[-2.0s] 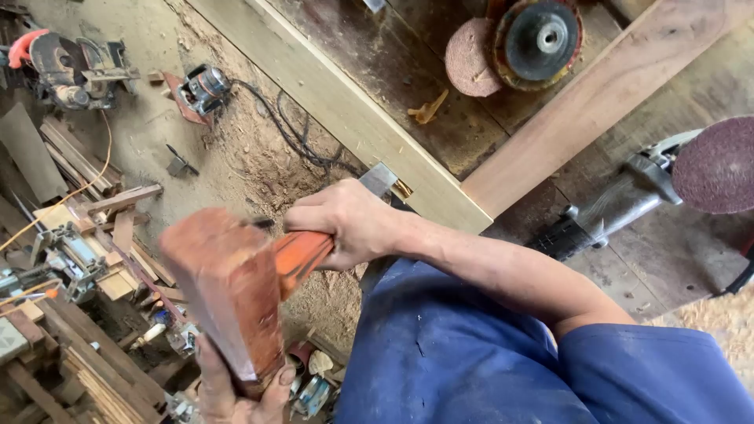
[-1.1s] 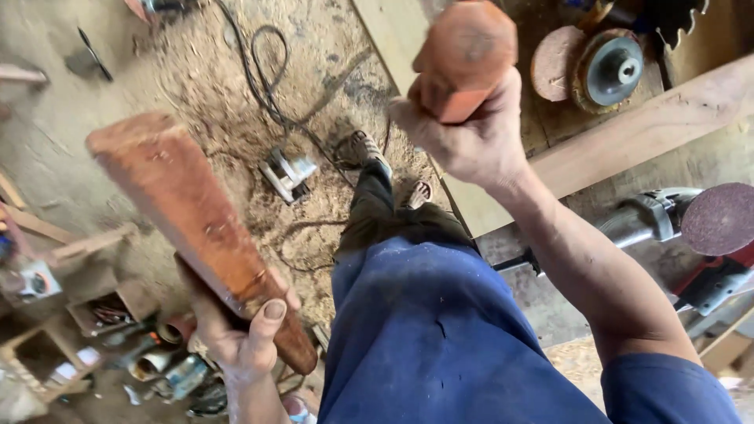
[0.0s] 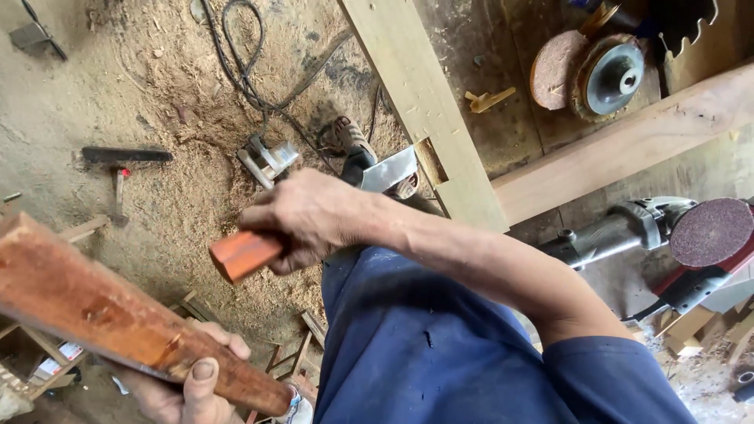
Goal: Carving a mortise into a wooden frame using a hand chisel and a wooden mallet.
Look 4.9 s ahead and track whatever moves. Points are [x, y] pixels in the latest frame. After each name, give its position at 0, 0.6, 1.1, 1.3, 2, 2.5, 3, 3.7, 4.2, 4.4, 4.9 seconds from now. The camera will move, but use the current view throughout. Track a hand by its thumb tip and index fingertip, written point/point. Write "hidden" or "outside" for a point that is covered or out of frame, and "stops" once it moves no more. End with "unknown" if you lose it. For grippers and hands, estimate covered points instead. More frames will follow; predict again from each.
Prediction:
wooden mallet: [124, 324] [187, 294] [230, 281] [230, 279] [216, 298] [144, 318] [183, 305] [222, 295] [203, 266] [216, 257] [209, 266]
chisel with orange wooden handle: [316, 214] [334, 214] [338, 209] [340, 211] [353, 226] [352, 225] [350, 221] [354, 241] [503, 99] [486, 115] [495, 116]
left hand: [203, 356]/[119, 318] [259, 336]/[212, 305] [276, 326]/[219, 279] [273, 323]/[226, 274] [284, 341]/[211, 299] [227, 358]/[192, 320] [268, 341]/[209, 313] [276, 335]/[213, 298] [262, 316]/[196, 271] [276, 312]/[199, 270] [272, 317]/[192, 272]
right hand: [275, 258]/[254, 235] [300, 258]/[273, 235] [325, 243]/[310, 216] [336, 220]/[320, 211] [355, 236]/[322, 227] [341, 235]/[324, 229] [354, 238]/[318, 225] [329, 250]/[327, 232] [449, 110]/[453, 89] [419, 115]/[450, 118] [449, 103]/[466, 90]

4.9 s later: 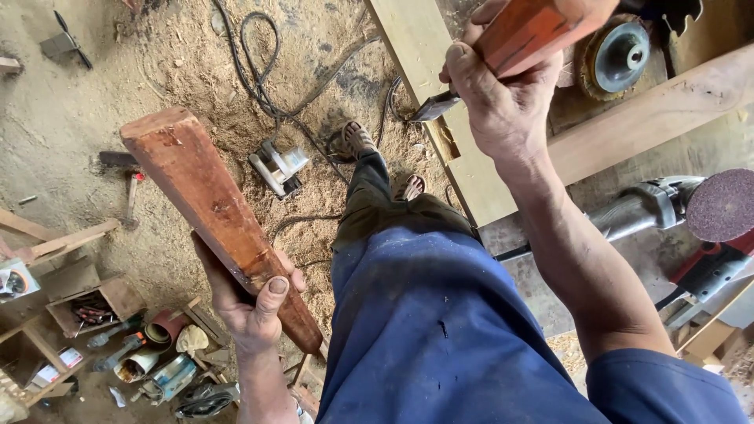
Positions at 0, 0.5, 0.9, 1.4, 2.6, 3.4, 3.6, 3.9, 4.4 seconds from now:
wooden mallet: [218, 221] [129, 185] [299, 202] [528, 203] [530, 391] [527, 353] [488, 331] [267, 162] [240, 159]
chisel with orange wooden handle: [501, 59] [488, 74] [505, 85] [496, 94] [481, 222] [520, 195] [535, 205] [554, 66] [454, 67]
left hand: [278, 277]/[201, 228] [244, 284]/[170, 240] [348, 232]/[330, 193] [506, 211]/[485, 196] [474, 388]/[522, 412] [452, 350]/[502, 356] [402, 355]/[414, 338] [315, 269]/[232, 198] [300, 258]/[204, 189]
right hand: [456, 48]/[472, 33] [438, 67]/[455, 55] [456, 98]/[471, 97] [448, 118]/[464, 103] [464, 238]/[472, 232] [518, 195]/[509, 168] [526, 211]/[539, 205] [476, 68]/[502, 59] [414, 80]/[425, 92]

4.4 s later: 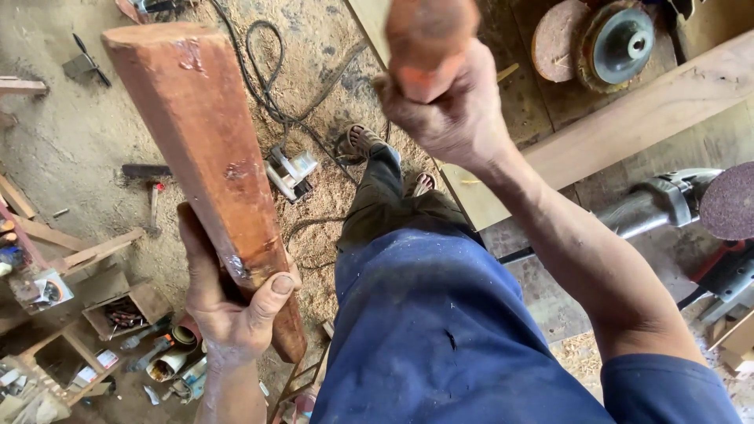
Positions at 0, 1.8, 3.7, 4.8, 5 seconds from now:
wooden mallet: [218, 177] [397, 129] [262, 197] outside [105, 409]
chisel with orange wooden handle: [426, 71] [434, 116] [445, 124] [435, 163] [440, 176]
left hand: [283, 273]/[184, 209] [349, 218]/[342, 90] [291, 257]/[228, 204] [265, 333]/[284, 309] [368, 313]/[367, 311]
right hand: [387, 87]/[399, 99] [403, 126]/[432, 137] [419, 140]/[429, 130] [421, 194]/[409, 158] [424, 201]/[426, 174]

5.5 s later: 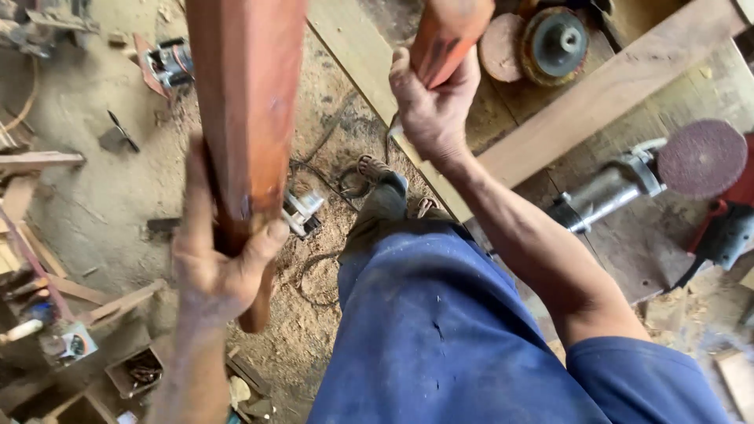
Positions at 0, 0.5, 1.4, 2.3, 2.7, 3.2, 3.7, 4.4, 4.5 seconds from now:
wooden mallet: [247, 118] [187, 113] [242, 24] [194, 21] [178, 39] [177, 68] [186, 59] [279, 175] [269, 197]
chisel with orange wooden handle: [434, 65] [329, 65] [326, 65] [335, 68] [328, 86] [320, 76] [393, 60] [423, 18] outside
left hand: [275, 224]/[196, 151] [214, 179]/[184, 129] [226, 69]/outside [208, 82]/outside [202, 103]/[176, 22] [203, 165]/[134, 68] [214, 126]/[157, 28] [291, 215]/[252, 161] [286, 227]/[251, 177]
right hand: [394, 64]/[418, 52] [320, 83]/[313, 54] [319, 84]/[312, 52] [331, 89]/[323, 59] [327, 108]/[318, 73] [317, 100]/[305, 68] [369, 54]/[377, 27] outside/[416, 3] outside

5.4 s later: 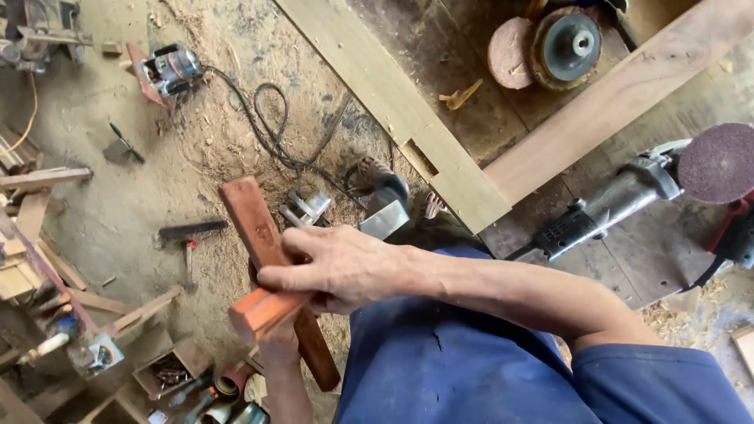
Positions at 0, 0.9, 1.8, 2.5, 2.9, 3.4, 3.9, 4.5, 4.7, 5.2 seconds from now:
wooden mallet: [271, 265] [270, 288] [196, 319] [140, 368] [159, 337] [237, 301] [243, 305] [223, 307] [253, 289] [178, 346]
chisel with orange wooden handle: [320, 269] [343, 231] [335, 224] [335, 222] [334, 223] [342, 218] [345, 219] [338, 218] [339, 213] [342, 212]
left hand: [297, 295]/[274, 272] [299, 311]/[254, 272] [246, 358]/[205, 318] [254, 359]/[234, 326] [267, 348]/[195, 327] [292, 331]/[225, 319] [297, 341]/[263, 306] [287, 330]/[256, 314] [294, 320]/[251, 294] [261, 347]/[232, 339]
right hand: [303, 295]/[265, 272] [320, 267]/[279, 253] [319, 260]/[273, 235] [311, 251]/[271, 237] [318, 261]/[274, 237] [327, 258]/[279, 235] [331, 252]/[283, 233] [322, 255]/[279, 232] [321, 250]/[278, 224] [324, 244]/[282, 223]

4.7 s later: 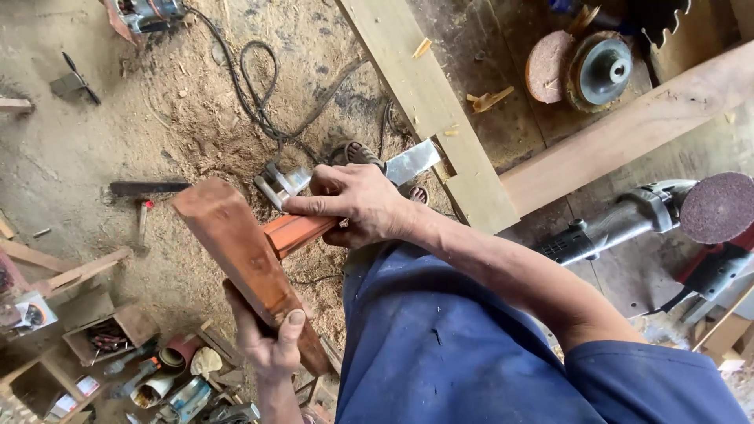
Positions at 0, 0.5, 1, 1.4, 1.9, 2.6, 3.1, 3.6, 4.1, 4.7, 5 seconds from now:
wooden mallet: [250, 271] [158, 328] [210, 280] [233, 267] [185, 302] [192, 298] [249, 272] [167, 301] [182, 309] [198, 308] [192, 316]
chisel with orange wooden handle: [351, 200] [356, 200] [362, 201] [362, 199] [356, 203] [351, 224] [366, 213] [355, 218] [359, 218] stops
left hand: [291, 308]/[247, 277] [254, 335]/[219, 323] [295, 313]/[234, 279] [303, 314]/[248, 284] [285, 329]/[278, 336] [260, 328]/[175, 313] [304, 322]/[247, 290] [268, 330]/[193, 304] [285, 343]/[251, 323] [289, 328]/[237, 304] [298, 327]/[268, 327]
right hand: [324, 236]/[286, 204] [329, 231]/[292, 203] [337, 231]/[301, 207] [332, 234]/[301, 212] [327, 234]/[291, 210] [325, 258]/[283, 234] [334, 253]/[302, 220] [326, 255]/[287, 226] [332, 258]/[295, 223] [335, 254]/[298, 225] [347, 253]/[299, 227]

